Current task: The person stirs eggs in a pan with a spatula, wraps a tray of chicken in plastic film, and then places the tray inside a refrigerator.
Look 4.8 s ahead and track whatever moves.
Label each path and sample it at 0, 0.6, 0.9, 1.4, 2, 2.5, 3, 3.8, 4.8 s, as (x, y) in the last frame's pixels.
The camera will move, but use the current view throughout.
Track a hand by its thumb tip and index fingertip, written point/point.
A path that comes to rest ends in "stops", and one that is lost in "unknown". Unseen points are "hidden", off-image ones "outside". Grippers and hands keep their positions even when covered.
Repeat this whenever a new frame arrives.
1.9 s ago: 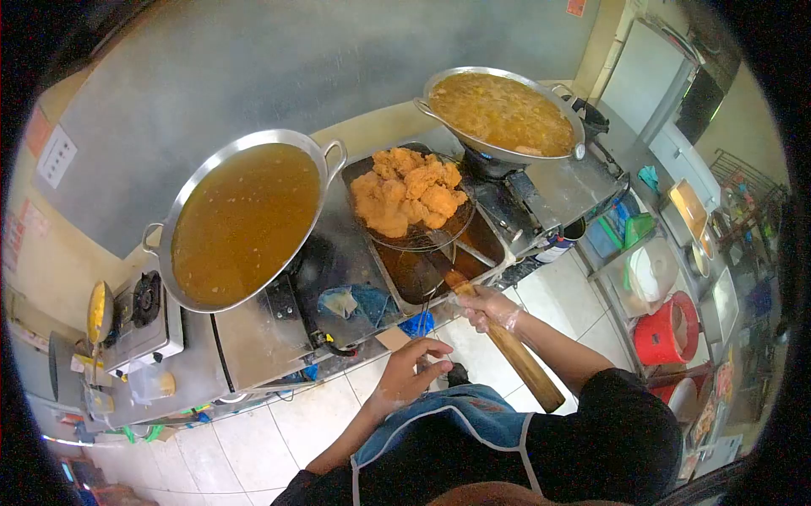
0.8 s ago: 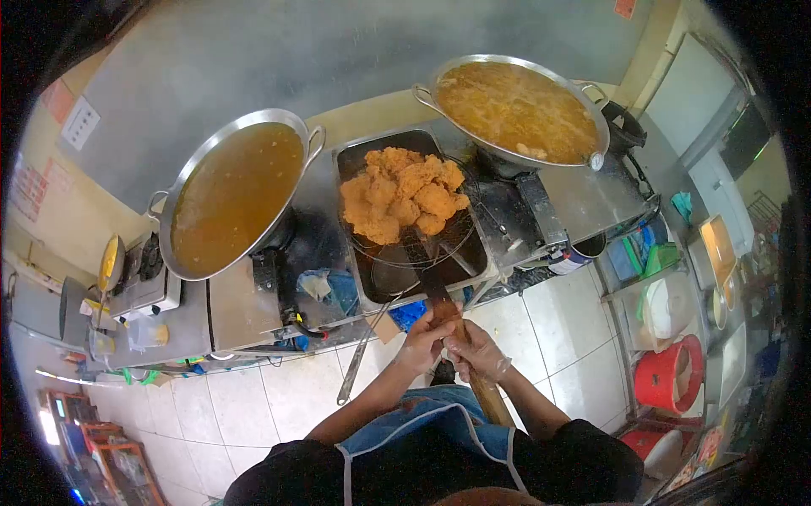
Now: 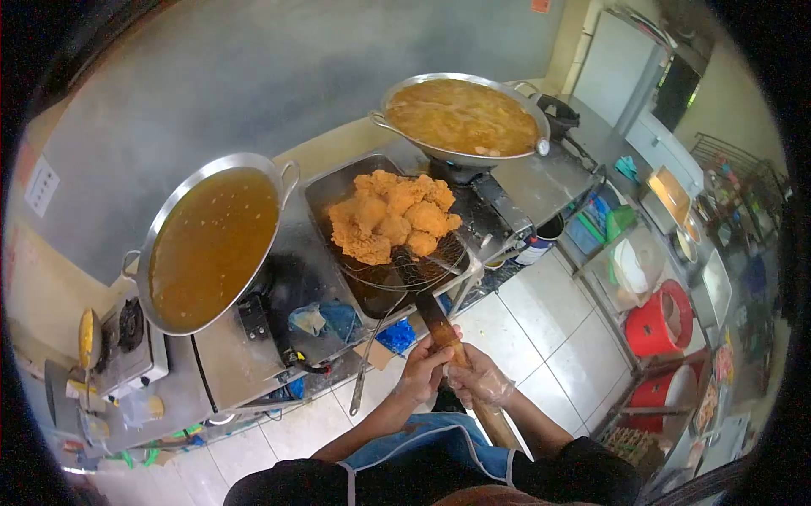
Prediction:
wooden-handled wire strainer with fried chicken: (398, 233) (540, 279) (684, 352) (727, 445) (720, 455) (703, 476) hidden hidden hidden
left hand: (452, 351)/(453, 330) (536, 418)/(540, 392) (628, 455)/(634, 433) (677, 491)/(682, 483) (691, 462)/(687, 469) (685, 464)/(676, 473) outside outside (104, 415)/(111, 414)
right hand: (450, 369)/(451, 360) (535, 443)/(533, 430) (626, 474)/(623, 458) (675, 500)/(676, 492) (695, 456)/(690, 460) (691, 474)/(687, 465) outside (276, 499)/(279, 491) (104, 347)/(106, 337)

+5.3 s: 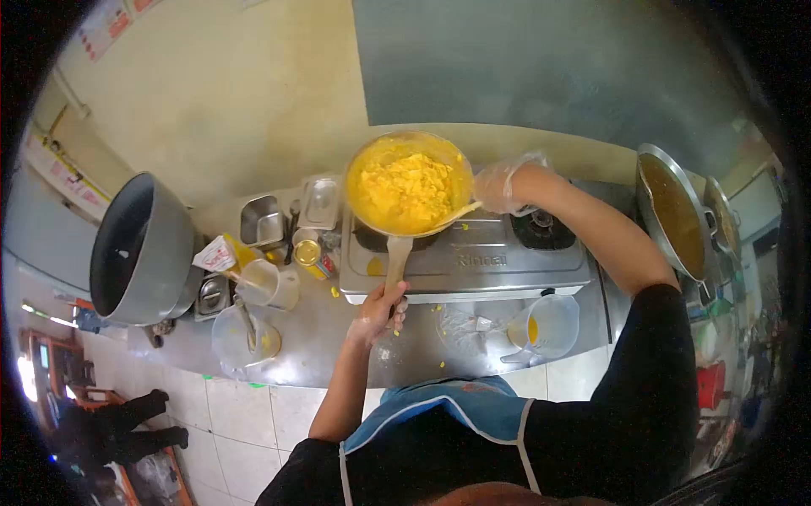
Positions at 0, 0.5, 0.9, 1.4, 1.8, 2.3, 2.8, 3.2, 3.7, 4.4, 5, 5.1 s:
white spatula: (461, 211) (430, 204) (445, 145) (400, 162) (422, 154) (427, 160) (406, 149) (412, 178) (431, 167) (414, 152) (410, 196) (421, 203)
right hand: (500, 199)/(499, 199) (441, 181)/(444, 184) (473, 131)/(480, 132) (415, 149)/(408, 150) (461, 139)/(461, 137) (455, 142)/(461, 143) (435, 139)/(430, 139) (440, 151)/(428, 152) (460, 158)/(460, 156) (438, 148)/(436, 147) (451, 172)/(448, 171) (452, 191)/(453, 189)

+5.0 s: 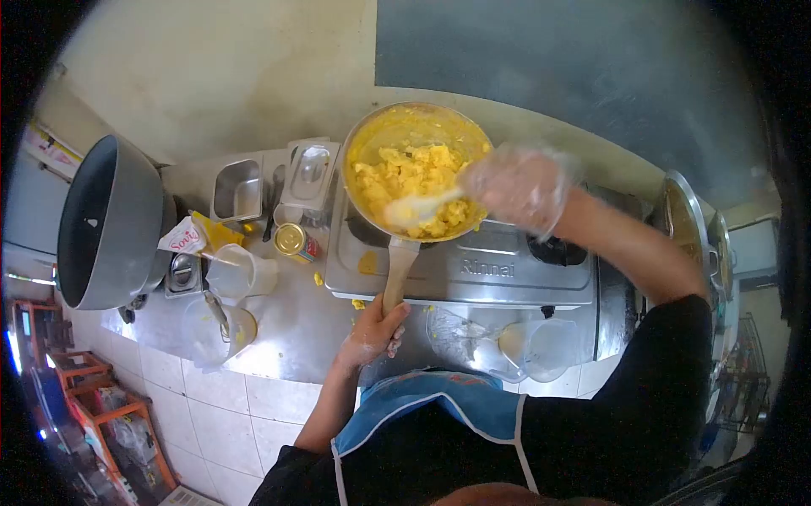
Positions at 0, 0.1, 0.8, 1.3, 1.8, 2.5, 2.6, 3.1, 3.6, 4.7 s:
frying pan of scrambled eggs: (418, 173) (419, 173) (419, 173) (421, 172) (425, 171) (423, 172) (423, 172) (402, 175) (399, 183) (394, 181)
white spatula: (431, 204) (440, 212) (446, 217) (444, 146) (446, 129) (468, 207) (453, 198) (466, 149) (430, 151) (443, 133)
left hand: (411, 306)/(406, 308) (411, 306)/(406, 307) (412, 306)/(408, 306) (412, 304)/(407, 306) (414, 304)/(410, 304) (414, 303)/(408, 306) (413, 305)/(407, 307) (379, 309)/(373, 314) (388, 319)/(382, 323) (384, 317)/(381, 320)
right hand: (488, 184)/(484, 180) (482, 204)/(484, 201) (481, 217)/(491, 214) (480, 146)/(493, 145) (472, 128)/(469, 128) (504, 202)/(511, 201) (491, 202)/(497, 201) (506, 144)/(503, 138) (457, 155)/(457, 152) (481, 123)/(489, 118)

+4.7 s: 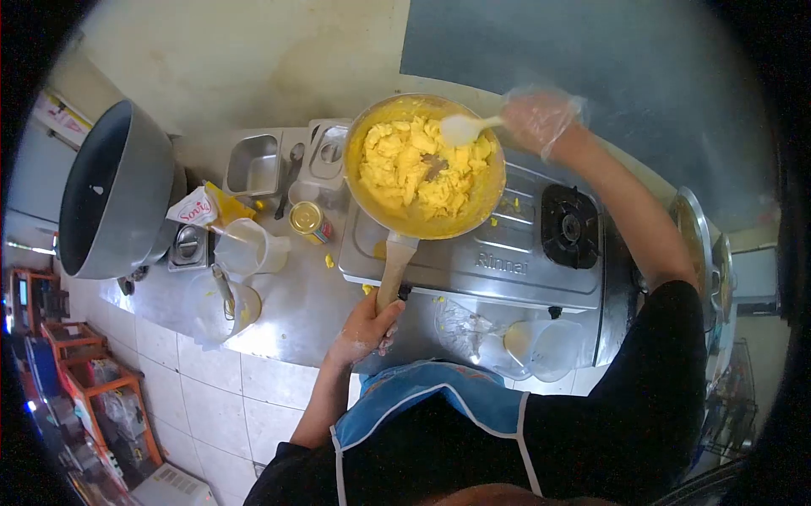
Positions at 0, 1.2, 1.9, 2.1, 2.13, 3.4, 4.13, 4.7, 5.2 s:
white spatula: (475, 125) (432, 157) (410, 145) (438, 167) (447, 155) (421, 120) (459, 164) (436, 136) (433, 204)
right hand: (514, 120)/(521, 116) (471, 160)/(474, 160) (447, 132)/(434, 128) (481, 142)/(468, 138) (493, 136)/(484, 131) (458, 112)/(456, 112) (496, 167)/(500, 167) (479, 141)/(470, 134) (485, 196)/(482, 197)

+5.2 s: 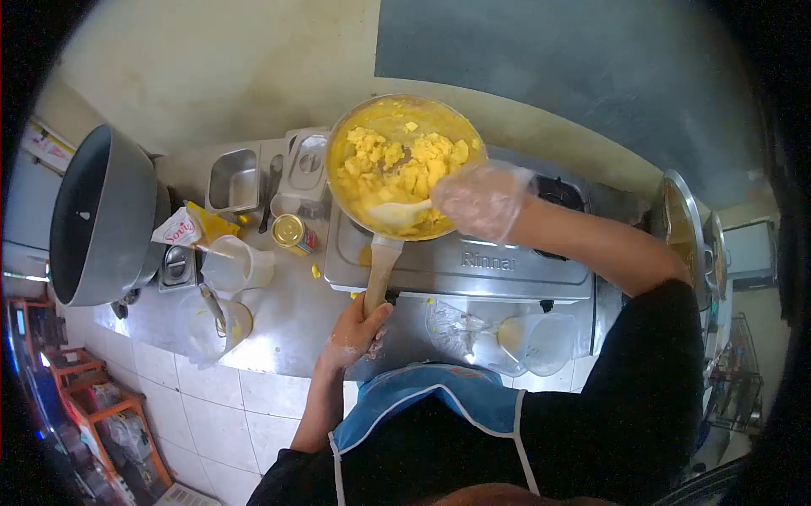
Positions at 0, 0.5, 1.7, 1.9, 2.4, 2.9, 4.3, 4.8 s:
white spatula: (412, 209) (483, 153) (391, 157) (425, 131) (440, 168) (425, 167) (422, 203) (468, 125)
right hand: (464, 196)/(461, 197) (502, 145)/(509, 142) (434, 138)/(416, 136) (472, 110)/(464, 106) (467, 168)/(474, 171) (476, 176)/(474, 171) (476, 186)/(477, 182) (488, 119)/(494, 118)

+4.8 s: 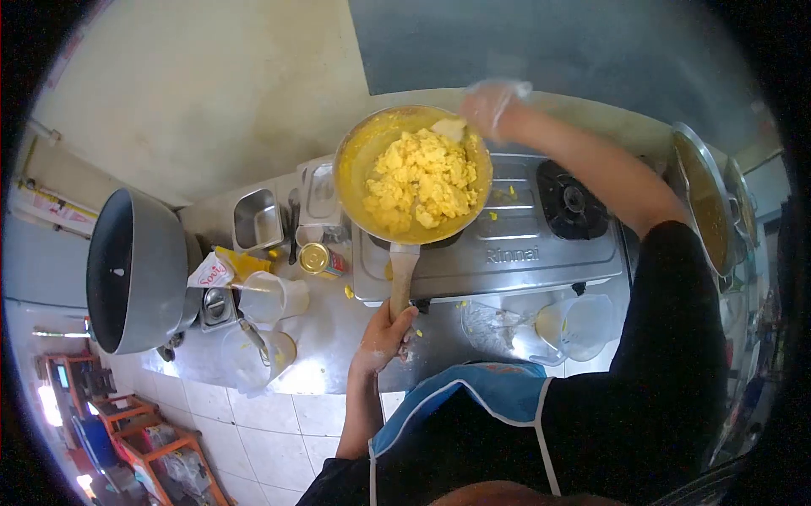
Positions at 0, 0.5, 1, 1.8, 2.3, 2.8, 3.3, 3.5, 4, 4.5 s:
frying pan of scrambled eggs: (413, 176) (443, 186) (577, 288) hidden hidden hidden hidden hidden hidden hidden
white spatula: (456, 126) (467, 156) (598, 291) hidden hidden hidden hidden hidden hidden hidden
left hand: (416, 308)/(412, 313) (415, 307)/(412, 316) (324, 315)/(305, 289) (628, 480)/(633, 483) (647, 484)/(651, 487) (676, 469)/(678, 471) (696, 443)/(697, 443) (704, 425)/(706, 426) (723, 417)/(724, 415) (726, 401)/(721, 408)
right hand: (476, 116)/(481, 114) (493, 166)/(494, 162) (609, 411)/(591, 396) (636, 449)/(635, 438) (642, 469)/(644, 466) (671, 459)/(671, 454) (695, 436)/(696, 435) (708, 438)/(708, 435) (720, 421)/(722, 419) (732, 412)/(731, 409)

